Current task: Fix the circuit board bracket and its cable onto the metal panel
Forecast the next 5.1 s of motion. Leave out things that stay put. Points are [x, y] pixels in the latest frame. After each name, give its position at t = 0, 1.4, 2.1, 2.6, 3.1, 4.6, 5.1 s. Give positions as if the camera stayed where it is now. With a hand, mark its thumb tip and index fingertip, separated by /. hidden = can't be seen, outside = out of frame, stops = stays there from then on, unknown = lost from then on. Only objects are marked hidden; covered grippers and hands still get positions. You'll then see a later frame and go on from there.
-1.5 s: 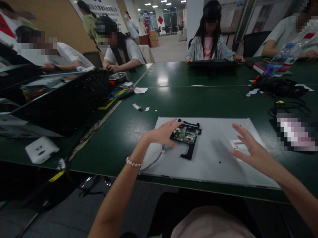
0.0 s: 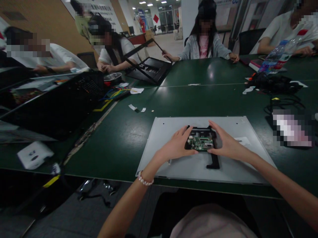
long white tape strip: [133, 108] [133, 108] [133, 108] [131, 106] [136, 110] [171, 150] [171, 148]
short white tape piece: [144, 110] [144, 110] [144, 110] [144, 110] [144, 110] [144, 110] [166, 114]
left hand: [196, 152]/[191, 126] [153, 133]/[150, 124] [136, 111]/[134, 106] [134, 110]/[136, 108] [136, 110]/[138, 108] [166, 139]/[168, 134] unknown
right hand: [210, 150]/[209, 121] [254, 145]/[260, 130] [248, 149]/[251, 134] [247, 149]/[250, 134] [247, 149]/[249, 134] [245, 151]/[247, 136] [244, 150]/[245, 135]

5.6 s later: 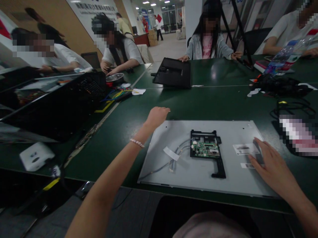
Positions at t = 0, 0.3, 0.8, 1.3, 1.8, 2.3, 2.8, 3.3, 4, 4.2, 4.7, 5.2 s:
gray metal panel: [209, 155] [209, 155] [209, 155] [209, 155] [209, 155] [209, 155] [209, 155] [208, 155] [197, 153] [194, 153] [183, 151] [171, 151]
short white tape piece: [189, 122] [205, 125] [209, 131] [207, 130] stops
right hand: [250, 157]/[255, 140] [250, 157]/[255, 140] [252, 157]/[255, 141] [251, 157]/[254, 141] [252, 158]/[254, 142] [251, 158]/[253, 142] [284, 158]/[281, 144] [295, 160]/[285, 145] [280, 158]/[271, 143] unknown

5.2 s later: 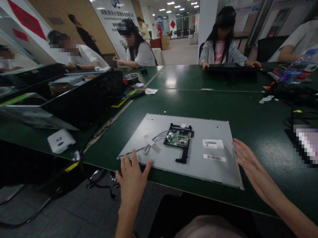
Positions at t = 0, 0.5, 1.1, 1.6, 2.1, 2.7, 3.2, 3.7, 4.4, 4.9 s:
black bracket with green circuit board and cable: [178, 138] [178, 138] [178, 138] [178, 138] [178, 138] [151, 125] [150, 122] stops
gray metal panel: [183, 145] [173, 144] [165, 140] [161, 138] [157, 136] stops
short white tape piece: [183, 126] [183, 126] [183, 126] [183, 126] [183, 126] [183, 126] [183, 126] [157, 112] [158, 106] [157, 110]
left hand: [148, 161]/[133, 152] [137, 156]/[125, 149] [128, 150]/[118, 145] [124, 148]/[114, 144] [122, 145]/[111, 141] [158, 134]/[153, 136] [158, 130]/[153, 132] [155, 114]/[159, 109] [155, 105]/[156, 104] [134, 115]/[133, 113]
right hand: [237, 159]/[237, 142] [216, 163]/[215, 141] [203, 166]/[200, 142] [191, 176]/[186, 151] [187, 173]/[182, 153] [186, 172]/[182, 152] stops

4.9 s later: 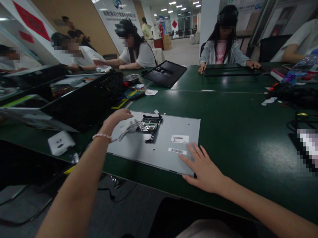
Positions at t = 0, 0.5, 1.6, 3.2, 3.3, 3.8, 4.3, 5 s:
gray metal panel: [156, 139] [156, 139] [156, 139] [155, 139] [155, 140] [159, 143] [163, 146] [180, 151]
long white tape strip: [124, 130] [124, 131] [141, 107] [154, 111] stops
left hand: [133, 118]/[131, 116] [125, 132]/[124, 128] [133, 108]/[134, 107] [123, 123]/[124, 123] stops

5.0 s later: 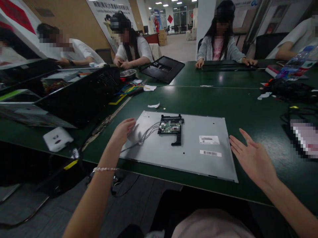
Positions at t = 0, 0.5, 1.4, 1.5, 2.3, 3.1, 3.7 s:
black bracket with green circuit board and cable: [170, 126] [170, 126] [170, 126] [170, 126] [204, 132] [213, 140] [213, 142]
gray metal panel: [182, 141] [197, 145] [215, 148] stops
left hand: [136, 124]/[135, 120] [148, 126]/[147, 122] [166, 134]/[165, 126] [167, 135]/[166, 127] [177, 142]/[174, 133] [178, 143]/[174, 133] [190, 149]/[186, 134]
right hand: [248, 140]/[241, 130] [274, 142]/[264, 133] [282, 147]/[283, 136] [279, 148]/[282, 136] [220, 143]/[215, 117] [225, 149]/[222, 121] [226, 150]/[223, 125]

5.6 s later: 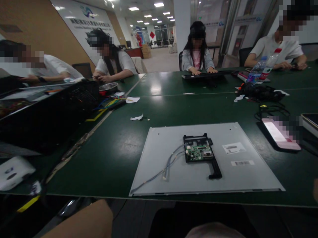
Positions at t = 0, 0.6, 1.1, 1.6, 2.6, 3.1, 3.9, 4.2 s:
long white tape strip: [137, 118] [137, 118] [141, 116] [143, 115] [141, 115] [138, 119] [142, 118] [142, 118]
short white tape piece: hidden hidden hidden [144, 117] hidden hidden [197, 128] [199, 132]

